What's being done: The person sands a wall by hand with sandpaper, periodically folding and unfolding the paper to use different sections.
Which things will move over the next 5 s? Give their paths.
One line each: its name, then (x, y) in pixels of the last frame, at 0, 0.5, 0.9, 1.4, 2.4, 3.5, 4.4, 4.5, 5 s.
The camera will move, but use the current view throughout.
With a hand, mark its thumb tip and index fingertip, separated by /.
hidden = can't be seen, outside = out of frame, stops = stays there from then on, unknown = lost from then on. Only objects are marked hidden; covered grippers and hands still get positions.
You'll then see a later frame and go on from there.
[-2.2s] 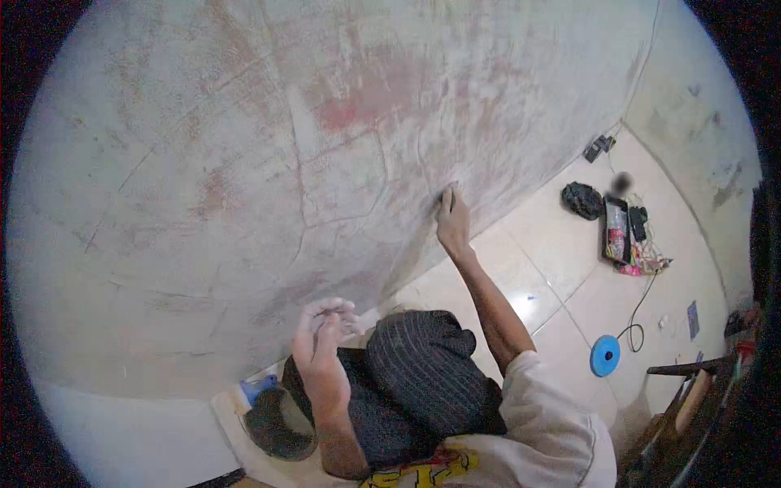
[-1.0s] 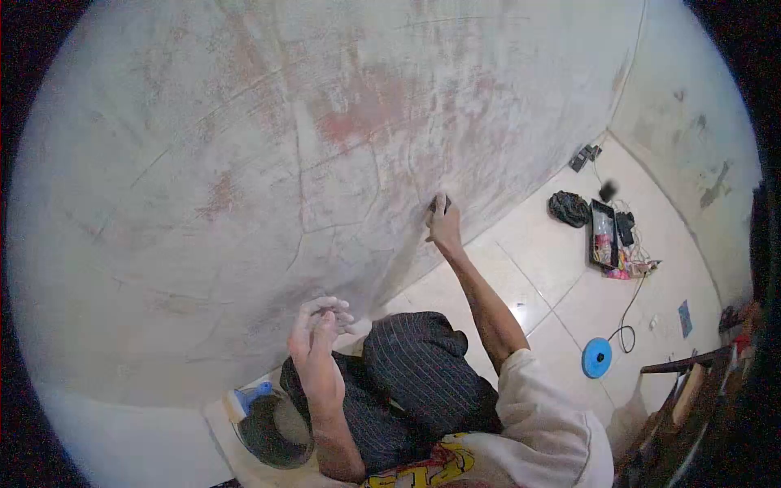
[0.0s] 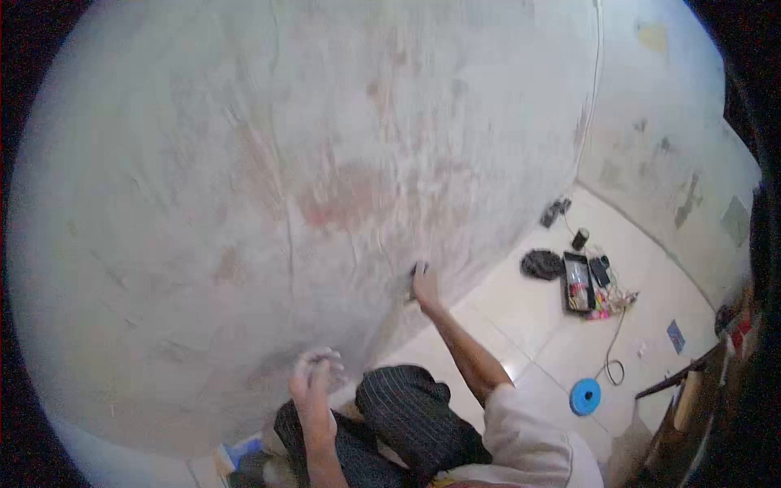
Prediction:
reddish sandpaper sheet with pale backing: (416, 272) (368, 278) (308, 359) (318, 358) (312, 361) (323, 373) (315, 380) (314, 380) (324, 386)
small folded sandpaper piece: hidden hidden hidden hidden (336, 354) (362, 361) (353, 362) stops
left hand: (322, 358)/(325, 349) (321, 356)/(322, 344) (282, 366)/(301, 349) (309, 365)/(317, 344) (316, 356)/(310, 343) (294, 359)/(308, 364) (284, 371)/(304, 371) (285, 376)/(304, 374) (288, 378)/(310, 389)
right hand: (415, 259)/(410, 269) (373, 261)/(362, 276) (305, 350)/(305, 358) (318, 365)/(315, 354) (333, 370)/(331, 348) (338, 363)/(337, 354) (327, 361)/(331, 355) (326, 362)/(331, 356) (328, 365)/(341, 361)

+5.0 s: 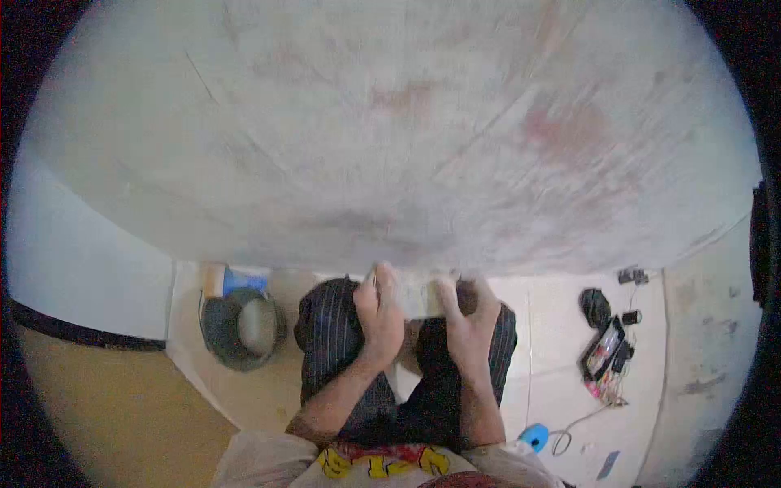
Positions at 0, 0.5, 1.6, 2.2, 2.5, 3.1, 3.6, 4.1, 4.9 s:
reddish sandpaper sheet with pale backing: (412, 296) (422, 296) (448, 251) (446, 262) (436, 263) (433, 258) (432, 267) (431, 265) (415, 239)
small folded sandpaper piece: (465, 294) (466, 304) hidden (491, 259) (503, 290) (495, 262) (491, 257) hidden hidden
left hand: (379, 264)/(390, 286) (372, 272)/(372, 266) (444, 206)/(423, 209) (445, 231)/(434, 220) (432, 235)/(425, 224) (429, 228)/(411, 228) (436, 227)/(414, 227) (428, 231)/(423, 221) (404, 209)/(393, 207)
right hand: (439, 281)/(447, 281) (442, 292)/(445, 299) (541, 236)/(531, 232) (481, 248)/(475, 253) (499, 276)/(493, 273) (484, 252)/(485, 245) (484, 242)/(482, 238) (471, 258)/(474, 246) (492, 240)/(492, 236)

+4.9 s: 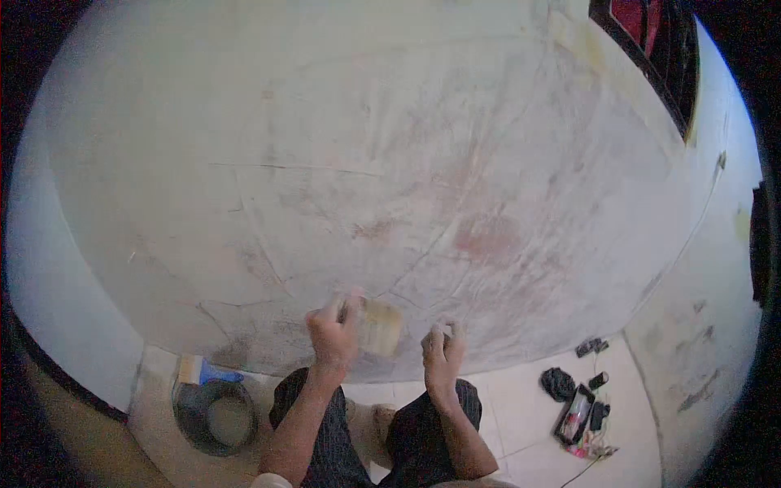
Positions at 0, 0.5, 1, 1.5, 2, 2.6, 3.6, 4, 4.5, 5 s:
reddish sandpaper sheet with pale backing: (379, 327) (390, 340) (384, 390) (350, 385) (367, 388) (367, 380) (309, 441) (186, 271) (192, 270) (225, 220)
small folded sandpaper piece: hidden hidden (456, 278) (431, 377) (472, 305) (402, 353) (362, 369) (346, 376) (378, 384) (373, 385)
left hand: (371, 304)/(362, 306) (374, 302)/(357, 308) (380, 365)/(363, 363) (340, 352)/(322, 359) (362, 359)/(355, 359) (364, 353)/(351, 358) (326, 450)/(323, 432) (207, 284)/(189, 256) (206, 277)/(199, 268) (242, 232)/(227, 203)
right hand: (437, 323)/(437, 321) (411, 334)/(412, 331) (450, 292)/(451, 272) (414, 384)/(422, 364) (459, 309)/(458, 292) (387, 357)/(394, 345) (332, 440)/(338, 447) (336, 373)/(339, 382) (364, 380)/(365, 380) (360, 384)/(361, 380)

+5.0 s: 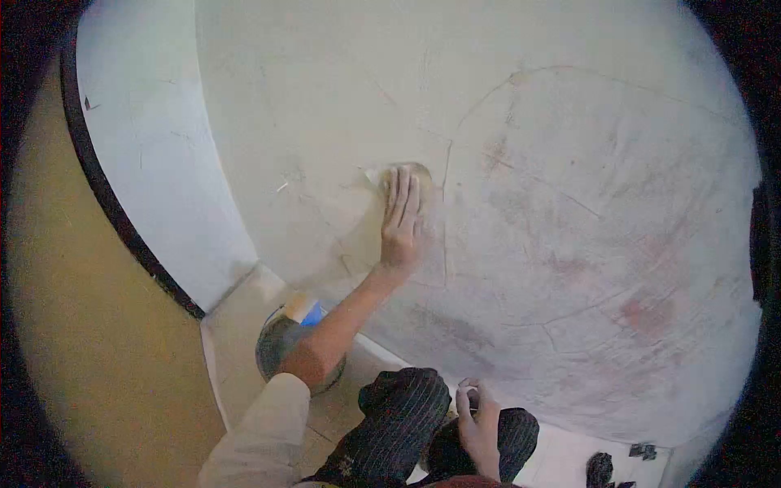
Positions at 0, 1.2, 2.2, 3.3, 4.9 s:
reddish sandpaper sheet with pale backing: (406, 182) (407, 118) (417, 164) (417, 186) hidden
left hand: (420, 200)/(414, 166) (418, 146)/(410, 109) (428, 187)/(428, 151) (418, 203)/(423, 166) (334, 338)/(337, 320)
right hand: (461, 390)/(462, 387) (460, 393)/(466, 382) (474, 392)/(483, 378) (473, 391)/(482, 374) (311, 326)/(282, 303)

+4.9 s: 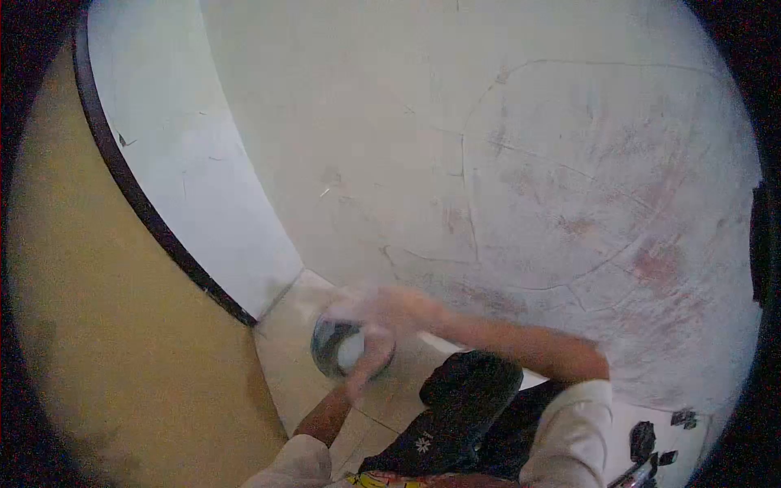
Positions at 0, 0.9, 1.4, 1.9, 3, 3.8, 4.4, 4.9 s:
reddish sandpaper sheet with pale backing: hidden (446, 115) (442, 166) (533, 287) (525, 316) (533, 310) (514, 310) (521, 321)
small folded sandpaper piece: hidden hidden hidden hidden (569, 341) (546, 337) (544, 342) (543, 352)
left hand: (384, 326)/(386, 309) (461, 148)/(449, 113) (453, 184)/(449, 159) (518, 273)/(514, 281) (514, 300)/(511, 300) (525, 302)/(523, 303) (529, 313)/(522, 303) (534, 320)/(525, 311)
right hand: (366, 312)/(339, 295) (498, 347)/(516, 310) (495, 353)/(505, 321) (542, 336)/(549, 319) (566, 339)/(566, 327) (531, 330)/(533, 327) (532, 332)/(534, 333) (536, 345)/(541, 346)

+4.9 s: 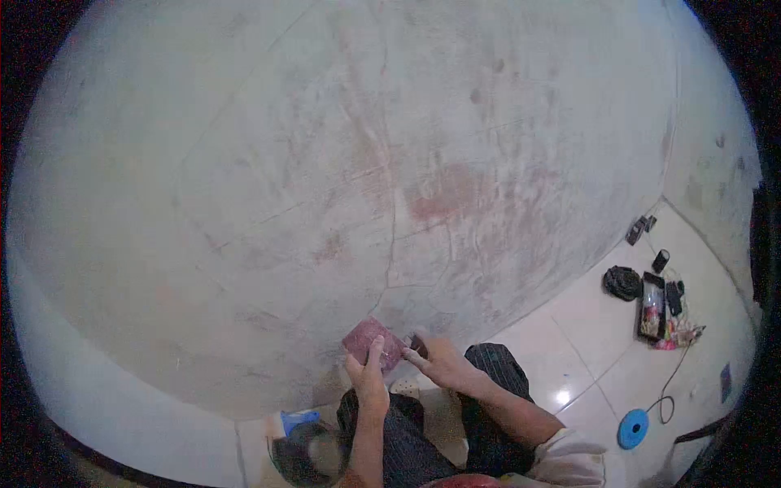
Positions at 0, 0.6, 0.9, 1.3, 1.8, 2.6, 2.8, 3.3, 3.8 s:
reddish sandpaper sheet with pale backing: (371, 344) (354, 350) (355, 352) (353, 351) (352, 357) (362, 354) (371, 350) (362, 350) (369, 350)
small folded sandpaper piece: (419, 348) (399, 349) (400, 352) (399, 353) (403, 354) (399, 354) (410, 348) (397, 349) (398, 351)
left hand: (376, 335)/(369, 332) (359, 346)/(353, 342) (358, 344)/(357, 339) (350, 346)/(351, 341) (366, 351)/(361, 342) (372, 345)/(373, 338) (376, 347)/(375, 337) (373, 343)/(369, 334) (370, 348)/(370, 337)
right hand: (403, 349)/(414, 344) (383, 358)/(392, 350) (385, 353)/(395, 348) (382, 357)/(393, 355) (392, 359)/(400, 353) (394, 355)/(396, 348) (394, 357)/(400, 352) (387, 354)/(394, 348) (385, 357)/(395, 352)

